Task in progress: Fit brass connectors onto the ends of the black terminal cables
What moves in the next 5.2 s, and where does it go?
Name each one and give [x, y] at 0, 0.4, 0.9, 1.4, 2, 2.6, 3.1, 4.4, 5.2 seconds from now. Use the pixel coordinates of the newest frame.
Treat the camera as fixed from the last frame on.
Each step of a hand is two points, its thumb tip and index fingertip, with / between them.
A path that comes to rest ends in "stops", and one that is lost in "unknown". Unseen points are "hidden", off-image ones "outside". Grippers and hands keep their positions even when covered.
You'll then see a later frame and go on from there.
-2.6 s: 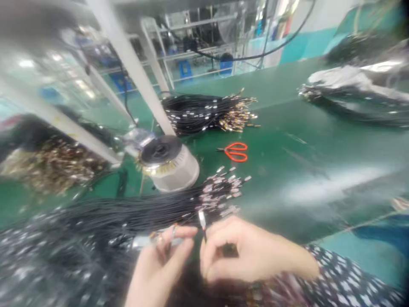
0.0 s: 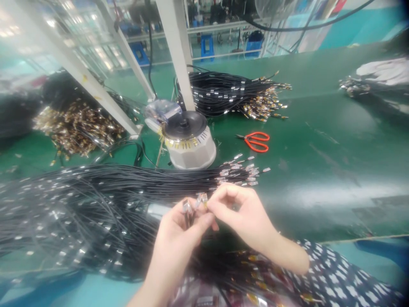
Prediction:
bunch of black cables with metal plugs: [192, 211] [188, 211] [184, 211] [186, 211] [186, 214] [204, 204] [195, 200] stops
piece of amber tape: [205, 205] [203, 203] [205, 205] [205, 212] [206, 222] hidden hidden hidden hidden
left hand: [215, 211]/[205, 217] [211, 207]/[203, 217] [208, 209]/[207, 216] [213, 212]/[205, 221] [208, 229]/[209, 234] [211, 209]/[216, 213] [203, 205]/[209, 213] stops
right hand: [208, 203]/[214, 215] [219, 187]/[206, 193] [206, 201]/[212, 210] [207, 206]/[213, 214] [204, 217]/[207, 222] [208, 190]/[210, 192] [196, 173]/[196, 179] [189, 142]/[201, 143] [184, 152]/[201, 147]

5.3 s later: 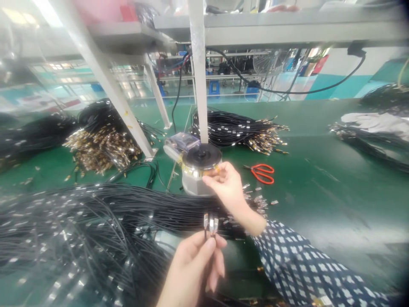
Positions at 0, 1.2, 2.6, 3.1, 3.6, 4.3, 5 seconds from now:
bunch of black cables with metal plugs: [210, 229] [211, 230] [194, 226] [201, 237] [189, 235] [194, 238] [185, 225]
piece of amber tape: [217, 169] [219, 168] [232, 186] [233, 236] [231, 224] [232, 225] [236, 209]
piece of amber tape: hidden hidden hidden hidden [208, 239] [213, 245] [203, 232]
left hand: [218, 235]/[224, 247] [218, 235]/[225, 247] [212, 236]/[208, 239] [222, 243]/[215, 252] [210, 235]/[204, 247] [216, 240]/[210, 249] [203, 228]/[199, 236]
right hand: [203, 178]/[217, 174] [205, 174]/[217, 171] [217, 205]/[231, 195] [227, 260]/[238, 248] [212, 246]/[231, 233] [215, 254]/[234, 233] [225, 242]/[240, 223]

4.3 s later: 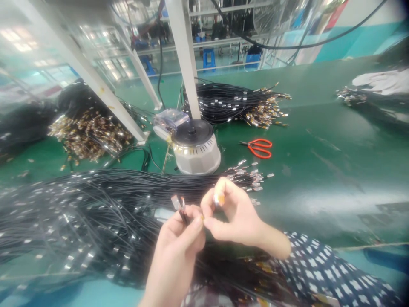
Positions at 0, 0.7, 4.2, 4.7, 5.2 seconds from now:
bunch of black cables with metal plugs: [183, 213] [175, 202] hidden hidden [183, 206]
piece of amber tape: [221, 199] [226, 183] hidden hidden [210, 215]
piece of amber tape: [202, 218] [193, 207] hidden hidden hidden
left hand: [205, 214]/[200, 222] [193, 204]/[190, 211] unknown
right hand: [204, 226]/[223, 206] [214, 215]/[230, 196] outside unknown

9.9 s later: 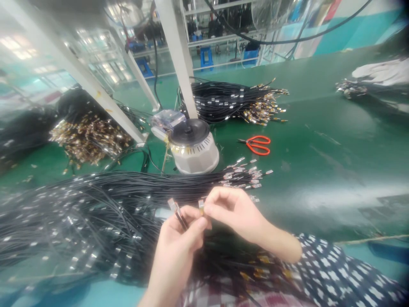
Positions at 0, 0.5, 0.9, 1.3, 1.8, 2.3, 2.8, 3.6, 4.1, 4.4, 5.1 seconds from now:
bunch of black cables with metal plugs: [181, 218] [188, 220] [196, 207] [193, 203] [189, 205] [194, 204] [191, 204] [183, 211] [181, 203] [194, 206] [179, 220]
piece of amber tape: [203, 211] [207, 236] [244, 213] [244, 213] [244, 213] [244, 213] [244, 213] hidden hidden hidden hidden
piece of amber tape: hidden hidden hidden hidden hidden hidden hidden [216, 216] [213, 195] [200, 185] [205, 192]
left hand: [209, 216]/[202, 222] [217, 246]/[209, 255] [206, 213]/[212, 214] [202, 208]/[208, 217] [200, 209]/[205, 217] [202, 208]/[206, 216] [201, 210]/[205, 218] [207, 210]/[203, 217] [195, 204]/[198, 206] [207, 210]/[211, 212] [205, 216]/[201, 212]
right hand: [201, 209]/[209, 213] [208, 240]/[210, 235] [202, 152]/[197, 155] [195, 129]/[184, 133] [187, 148]/[189, 160] [190, 138]/[190, 149] [187, 148]/[198, 145] [211, 191]/[213, 212] [212, 198]/[215, 204] [200, 201]/[202, 191] [204, 199]/[208, 197]

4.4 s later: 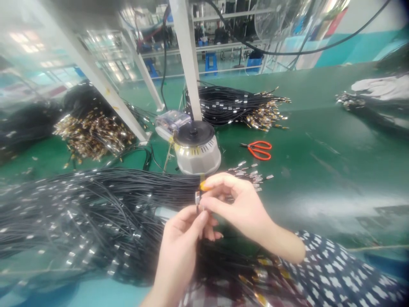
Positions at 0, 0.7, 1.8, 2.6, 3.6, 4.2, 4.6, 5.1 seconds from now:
bunch of black cables with metal plugs: [197, 206] [182, 218] [182, 218] [184, 215] [186, 213] [190, 215] [193, 202] [193, 201]
piece of amber tape: [204, 185] [209, 192] [203, 210] [203, 207] [203, 206] [208, 214] hidden hidden
piece of amber tape: hidden [207, 183] [206, 198] hidden hidden hidden [217, 208] [212, 204]
left hand: [210, 210]/[213, 212] [208, 215]/[203, 212] [206, 218]/[200, 206] [208, 213]/[202, 215] [207, 210]/[205, 217] [212, 219]/[208, 227] [207, 206]/[207, 204] [207, 205]/[204, 213]
right hand: [204, 200]/[206, 191] [208, 199]/[211, 197] [206, 210]/[209, 218] [208, 208]/[210, 217] [205, 205]/[210, 212] [206, 214]/[209, 218] [224, 184]/[224, 195] [214, 199]/[212, 205]

